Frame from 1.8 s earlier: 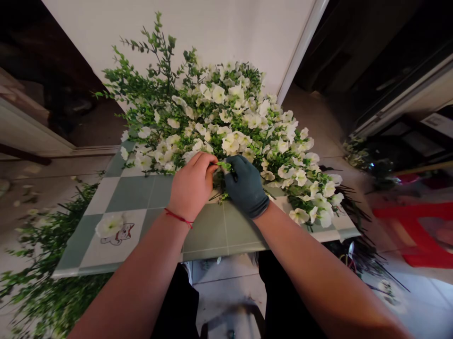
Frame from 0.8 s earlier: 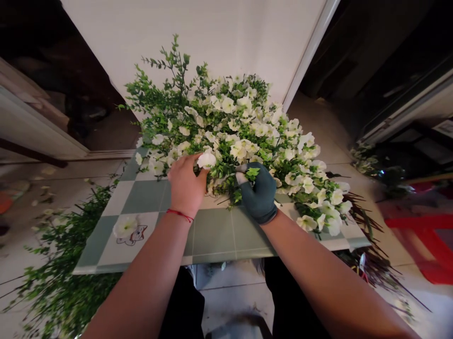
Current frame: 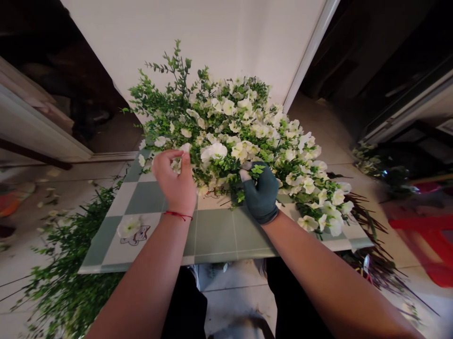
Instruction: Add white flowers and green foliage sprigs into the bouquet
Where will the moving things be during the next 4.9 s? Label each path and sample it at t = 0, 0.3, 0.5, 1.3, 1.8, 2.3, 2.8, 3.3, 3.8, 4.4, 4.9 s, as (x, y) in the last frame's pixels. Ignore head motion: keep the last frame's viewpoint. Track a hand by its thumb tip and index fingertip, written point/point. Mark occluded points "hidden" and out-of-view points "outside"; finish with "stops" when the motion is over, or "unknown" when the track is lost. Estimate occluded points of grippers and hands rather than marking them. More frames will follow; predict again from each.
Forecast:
white flower head: (185, 148) (164, 150) (171, 154) (169, 162) (165, 162) (177, 156) (187, 162) (186, 167) (190, 161) (184, 165) (189, 161)
left hand: (185, 156)/(183, 156) (163, 154)/(161, 158) (173, 154)/(159, 160) (175, 153)/(168, 162) (177, 153)/(165, 162) (204, 154)/(186, 150) (206, 157)/(193, 162) (206, 160)/(192, 165) (212, 159)/(200, 162) (216, 163)/(205, 160) (222, 171)/(208, 167)
right hand: (243, 171)/(242, 168) (241, 172)/(239, 169) (241, 172)/(240, 168) (240, 172)/(238, 169) (238, 172)/(237, 169) (238, 171)/(237, 168) (243, 169)/(240, 162) (238, 179)/(231, 169) (231, 189)/(222, 180) (239, 189)/(227, 175) (239, 188)/(230, 175)

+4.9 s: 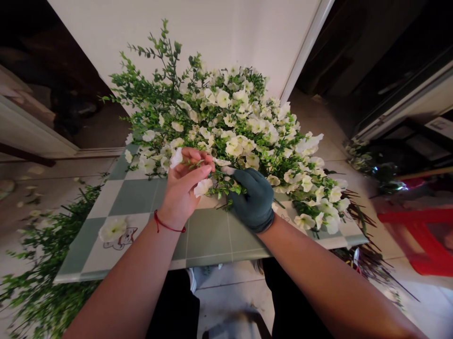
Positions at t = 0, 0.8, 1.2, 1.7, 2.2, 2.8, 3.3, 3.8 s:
white flower head: (176, 157) (178, 158) (184, 157) (188, 160) (193, 162) (198, 165) (209, 173) (209, 172)
left hand: (214, 169)/(198, 164) (194, 152)/(188, 159) (212, 161)/(193, 157) (218, 165)/(196, 157) (219, 165)/(199, 159) (217, 166)/(206, 162) (203, 170)/(214, 166) (205, 176)/(215, 167)

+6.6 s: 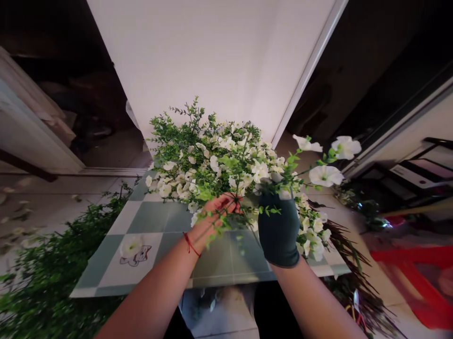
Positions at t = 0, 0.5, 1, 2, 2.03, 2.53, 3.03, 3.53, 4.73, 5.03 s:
bouquet of white flowers and green sprigs: (260, 181) (249, 175) (250, 179) (245, 179) (245, 179) (247, 183) (246, 180) (246, 184) stops
left hand: (239, 203)/(238, 202) (229, 196)/(226, 195) (233, 199)/(230, 202) (232, 196)/(228, 202) (233, 197)/(228, 202) (237, 203)/(234, 203) (234, 197)/(228, 205) (234, 205)/(232, 205) (202, 188)/(201, 180) (207, 190)/(207, 186)

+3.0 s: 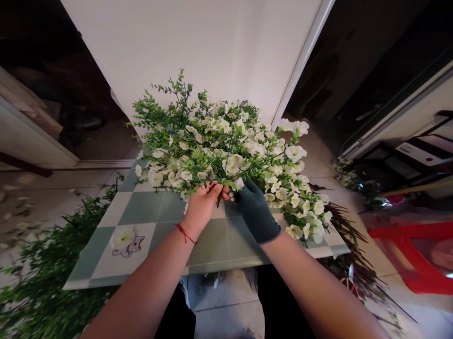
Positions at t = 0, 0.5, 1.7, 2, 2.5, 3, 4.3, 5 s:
white flower head: hidden hidden hidden hidden hidden (175, 170) (198, 192) (202, 184)
left hand: (228, 183)/(222, 192) (229, 191)/(227, 192) (193, 175)/(192, 167) (200, 177)/(200, 174) (197, 173)/(197, 175) (174, 167)/(173, 172) (216, 178)/(203, 181) (212, 175)/(212, 170)

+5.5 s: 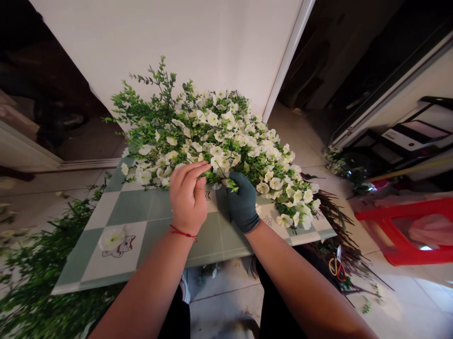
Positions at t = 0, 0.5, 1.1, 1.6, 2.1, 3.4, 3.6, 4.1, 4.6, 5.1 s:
left hand: (203, 176)/(212, 166) (216, 176)/(216, 174) (217, 177)/(221, 176) (210, 176)/(216, 175) (210, 176)/(216, 175) (215, 179)/(218, 180) (215, 179)/(218, 180) stops

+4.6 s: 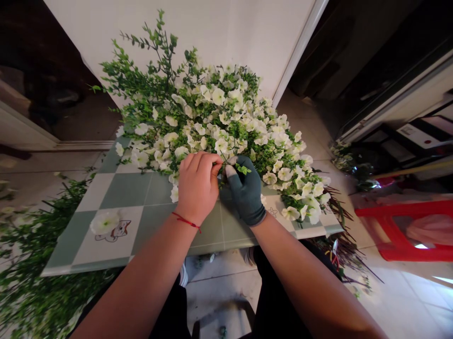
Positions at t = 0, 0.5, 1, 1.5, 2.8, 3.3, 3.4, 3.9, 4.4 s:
left hand: (215, 165)/(221, 166) (213, 163)/(219, 167) (212, 167)/(220, 169) (214, 166)/(220, 170) (212, 161)/(216, 155) (214, 160)/(218, 160) (212, 161)/(216, 160) (224, 168)/(222, 161) (225, 171)/(224, 166)
right hand: (228, 166)/(229, 165) (226, 165)/(226, 165) (226, 166)/(226, 166) (225, 167)/(225, 167) (231, 163)/(232, 162) (231, 164)/(232, 164) (231, 164)/(233, 163) (239, 177)/(247, 160) (233, 172)/(235, 170)

